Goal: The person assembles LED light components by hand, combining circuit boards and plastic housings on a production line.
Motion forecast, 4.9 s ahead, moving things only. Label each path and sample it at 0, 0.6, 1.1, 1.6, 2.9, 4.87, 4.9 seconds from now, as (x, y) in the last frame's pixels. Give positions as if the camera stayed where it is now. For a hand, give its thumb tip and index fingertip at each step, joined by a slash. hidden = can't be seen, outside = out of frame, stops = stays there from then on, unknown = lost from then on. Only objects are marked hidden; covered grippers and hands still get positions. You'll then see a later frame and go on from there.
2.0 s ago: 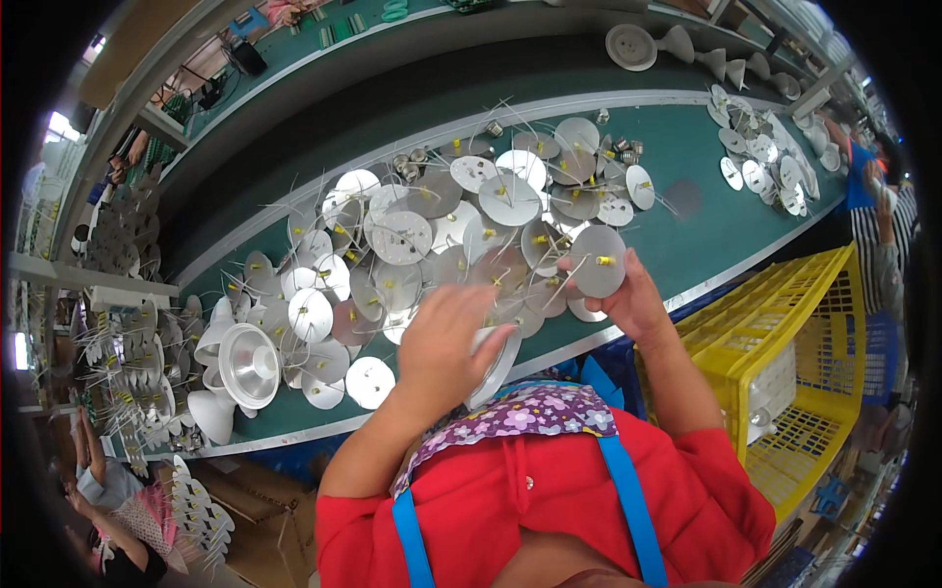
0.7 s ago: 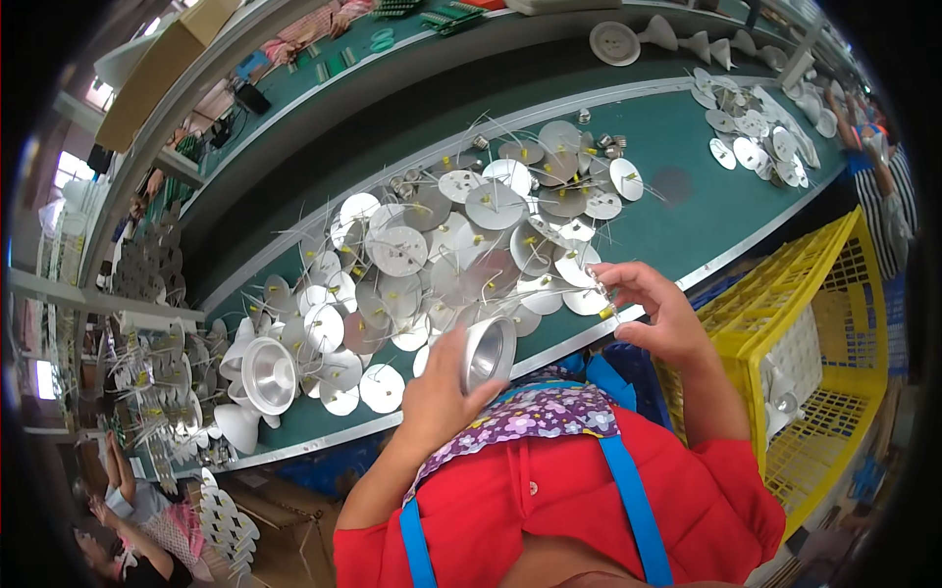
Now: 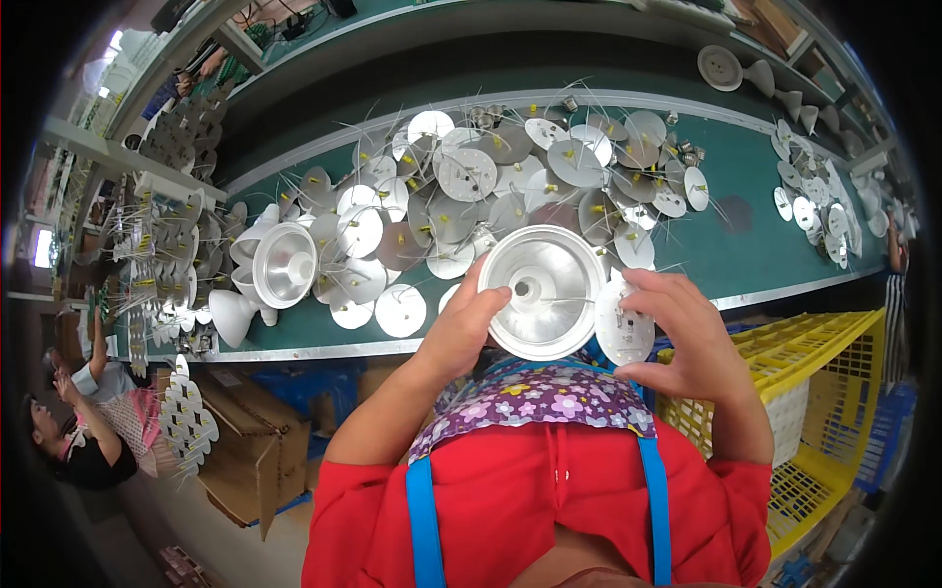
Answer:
white plastic lamp housing: (540, 291) (564, 301) (564, 296) (561, 298) (533, 290) (567, 395) (568, 396)
round LED board with wires: (624, 320) (603, 304) (602, 313) (576, 301) (537, 283) hidden hidden
left hand: (506, 290)/(511, 253) (535, 277)/(553, 256) (533, 273)/(550, 256) (536, 273)/(559, 253) (524, 302)/(514, 261) (539, 402)/(581, 393) (539, 403)/(581, 393)
right hand: (625, 374)/(633, 305) (612, 352)/(611, 289) (613, 363)/(611, 300) (595, 347)/(578, 289) (564, 282)/(571, 251) (589, 327)/(594, 318) (590, 331)/(595, 320)

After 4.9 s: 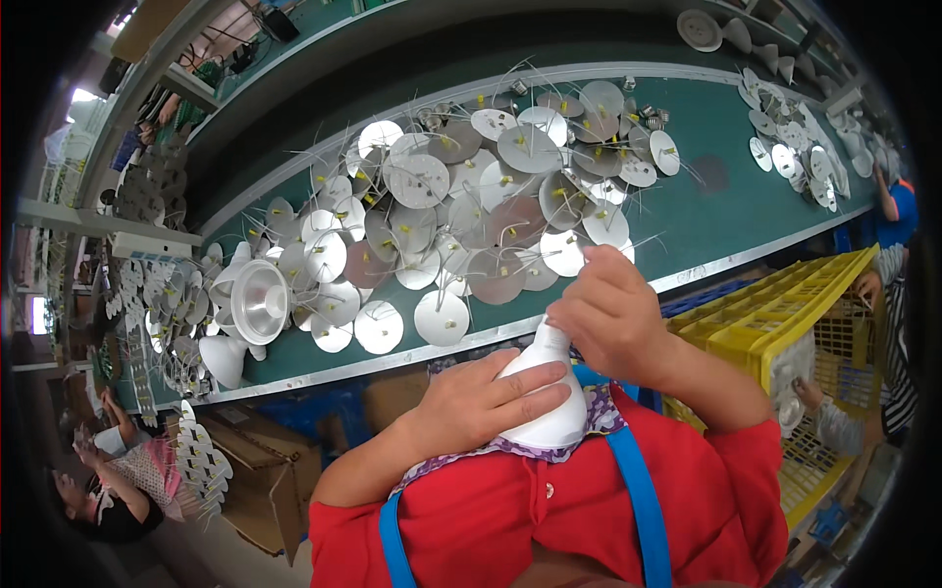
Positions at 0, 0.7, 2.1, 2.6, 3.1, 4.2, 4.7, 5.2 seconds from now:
white plastic lamp housing: (543, 397) (544, 370) (445, 33) stops
round LED board with wires: hidden hidden hidden hidden hidden (517, 275) (558, 223) (583, 214)
left hand: (522, 403)/(562, 390) (521, 384)/(564, 366) (368, 61)/(365, 46) (252, 331)/(245, 324) (329, 215)/(317, 221) (485, 285)/(505, 290) (365, 310)/(376, 309) (263, 299)/(268, 305)
right hand: (562, 324)/(565, 312) (542, 283)/(558, 299) (651, 188)/(648, 166) (571, 272)/(567, 247) (566, 306)/(563, 284) (543, 324)/(527, 262) (568, 265)/(548, 202) (589, 255)/(575, 180)

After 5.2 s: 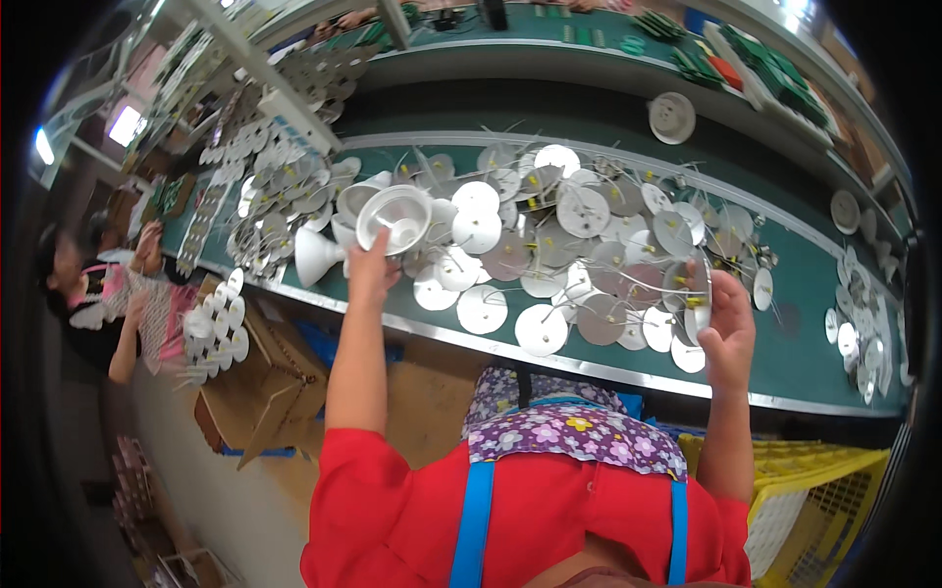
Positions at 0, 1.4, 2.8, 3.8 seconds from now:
white plastic lamp housing: (393, 220) (616, 295) (628, 347) (615, 409)
round LED board with wires: (702, 298) (650, 312) (626, 340) hidden
left hand: (386, 228)/(383, 237) (587, 272)/(600, 252) (615, 342)/(622, 305) (590, 419)/(632, 415)
right hand: (695, 330)/(706, 271) (640, 362)/(655, 297) (649, 366)/(679, 285) (660, 342)/(654, 339)

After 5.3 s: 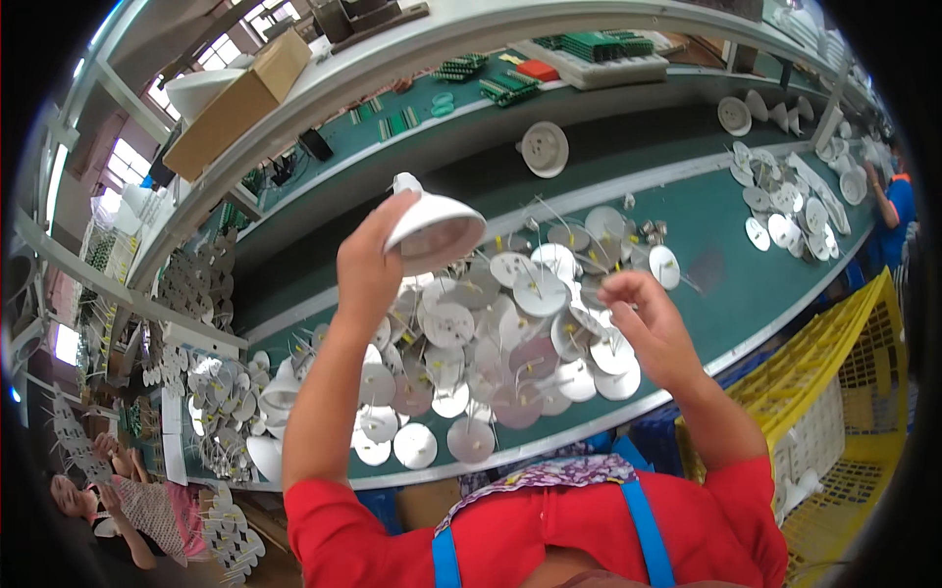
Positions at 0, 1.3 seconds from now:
white plastic lamp housing: (431, 229) (463, 199)
round LED board with wires: (440, 241) (466, 198)
left hand: (390, 239)/(413, 197) (257, 425)/(253, 420)
right hand: (611, 312)/(608, 289) (629, 357)/(624, 346)

